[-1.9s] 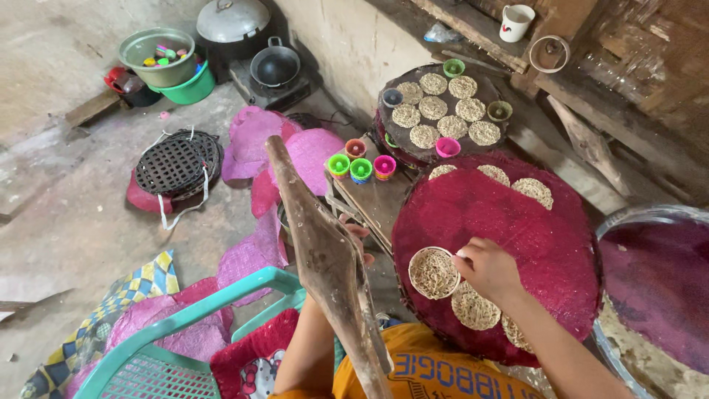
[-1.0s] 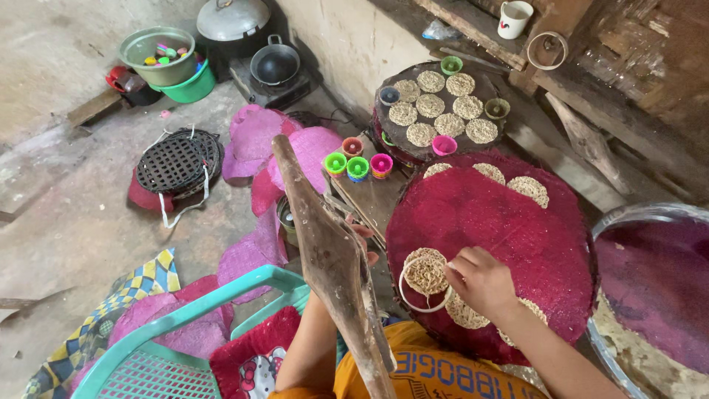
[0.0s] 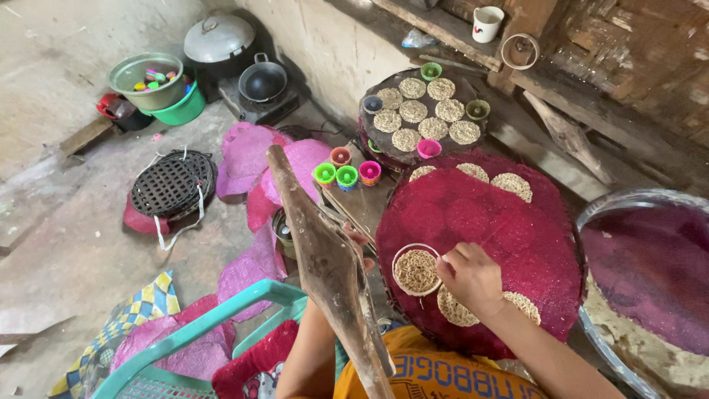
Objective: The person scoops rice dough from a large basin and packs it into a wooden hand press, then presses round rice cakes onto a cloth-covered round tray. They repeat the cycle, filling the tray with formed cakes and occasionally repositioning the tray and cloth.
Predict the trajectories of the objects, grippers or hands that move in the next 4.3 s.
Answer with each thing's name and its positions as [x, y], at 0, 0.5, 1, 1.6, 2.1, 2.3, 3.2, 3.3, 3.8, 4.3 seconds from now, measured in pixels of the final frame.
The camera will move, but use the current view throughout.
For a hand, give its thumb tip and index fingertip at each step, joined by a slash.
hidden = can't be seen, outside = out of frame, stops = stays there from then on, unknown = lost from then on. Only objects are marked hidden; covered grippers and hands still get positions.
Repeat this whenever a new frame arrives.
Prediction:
white plastic ring mold: [418, 269] [543, 271] stops
wooden press half with plunger: [325, 262] [367, 258] [409, 256] [641, 293] [646, 302] [625, 293] [624, 297] [635, 285] outside outside
wooden press half with dough barrel: [360, 283] hidden hidden [601, 291] [610, 302] [597, 295] [596, 295] [609, 294] [669, 332] [622, 302]
left hand: [357, 246]/[351, 231] [396, 254]/[393, 233] [444, 260]/[439, 236] [599, 184]/[642, 172] [568, 155]/[619, 162] [557, 149]/[606, 157] [565, 149]/[620, 163] [585, 155]/[634, 169] [647, 311]/[648, 298] [631, 321]/[665, 278]
right hand: [443, 253]/[449, 261] [578, 267]/[586, 269] [591, 281]/[604, 283] [674, 343]/[614, 348] [679, 331]/[651, 362] [657, 322]/[629, 349] [655, 334]/[631, 357] [670, 332]/[636, 348] outside outside

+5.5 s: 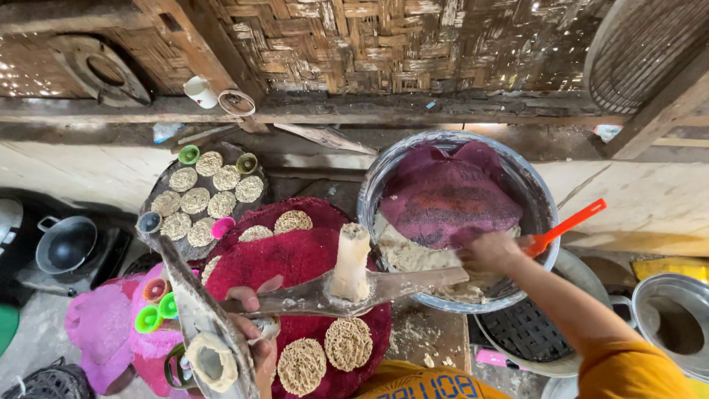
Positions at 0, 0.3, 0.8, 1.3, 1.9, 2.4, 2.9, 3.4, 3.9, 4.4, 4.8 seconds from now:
wooden press half with plunger: [349, 290] [359, 289] [360, 294] [353, 303] [353, 314] [362, 314] [366, 344] [371, 356] [373, 345] [373, 346] [370, 350]
wooden press half with dough barrel: [211, 357] [225, 357] [228, 365] [222, 383] [228, 388] [236, 386] [286, 352] [292, 356] [289, 359] [290, 362] [290, 365]
wooden-handled dough spatula: [471, 264] [449, 254] [472, 251] [435, 258] [454, 258] [445, 262] [475, 248] [451, 273] [464, 261] [438, 263] [463, 277]
left hand: [273, 348]/[256, 342] [281, 344]/[263, 338] [289, 344]/[271, 340] [284, 354]/[266, 355] [289, 367]/[267, 369] [301, 368]/[278, 364] [306, 342]/[312, 323] [304, 332]/[323, 322] [302, 336]/[319, 325] stops
right hand: [464, 266]/[477, 257] [476, 264]/[481, 258] [469, 256]/[470, 248] [451, 273]/[440, 267] [456, 270]/[457, 263] [444, 278]/[439, 269] [507, 260]/[493, 250] [466, 289]/[468, 283] [450, 272]/[457, 260] [442, 288]/[443, 268] [460, 279]/[452, 272]

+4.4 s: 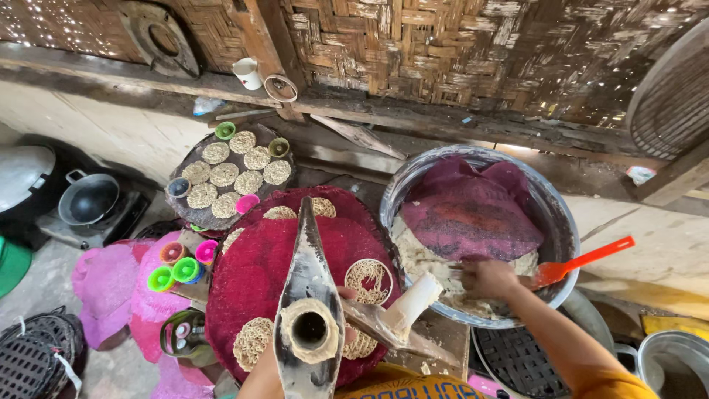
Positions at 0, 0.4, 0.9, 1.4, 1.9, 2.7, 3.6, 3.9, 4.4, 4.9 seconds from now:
wooden press half with plunger: [391, 328] [389, 331] [436, 339] [446, 343] [442, 334] [417, 355] [431, 346] [416, 341] stops
wooden press half with dough barrel: [309, 328] [309, 330] [410, 296] [420, 288] [419, 290] [374, 280] [416, 286] [378, 271] [380, 268] [383, 266]
wooden-handled dough spatula: [460, 267] [484, 284] [514, 273] [530, 330] [490, 293] [481, 276] [535, 312] [484, 289] [468, 311] [456, 315]
left hand: [326, 306]/[340, 298] [325, 310]/[337, 301] [422, 310]/[416, 281] [424, 298]/[416, 272] [419, 298]/[413, 272] [389, 280]/[402, 262] [413, 302]/[409, 278] [392, 272]/[393, 256] [396, 271]/[397, 254] [390, 266]/[398, 251]
right hand: [459, 292]/[462, 274] [479, 286]/[471, 278] [554, 288]/[536, 270] [501, 321]/[461, 288] [537, 299]/[547, 274] [517, 288]/[524, 263] [465, 330]/[459, 303] [559, 324]/[525, 289] [501, 331]/[506, 309] [467, 325]/[475, 307]

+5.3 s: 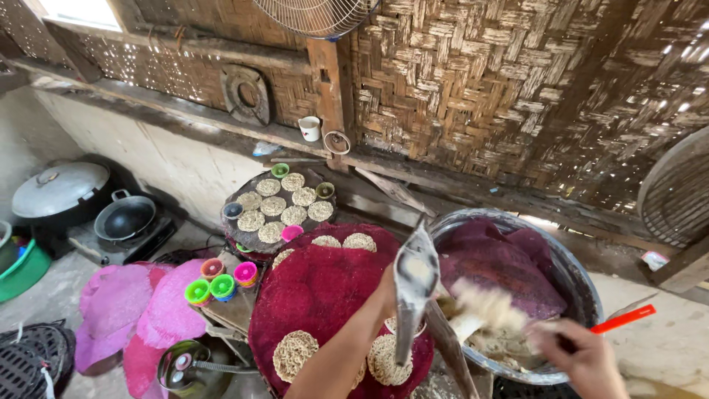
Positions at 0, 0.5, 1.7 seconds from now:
wooden press half with plunger: [446, 341] [453, 354] [436, 310]
wooden press half with dough barrel: [415, 272] [362, 278] [399, 307]
wooden-handled dough spatula: [515, 319] [533, 371] [533, 371]
left hand: [426, 266]/[434, 260] [387, 279]/[398, 242] [415, 331]/[409, 299]
right hand: [533, 338]/[534, 325] [479, 354]/[451, 331] [457, 384]/[440, 329]

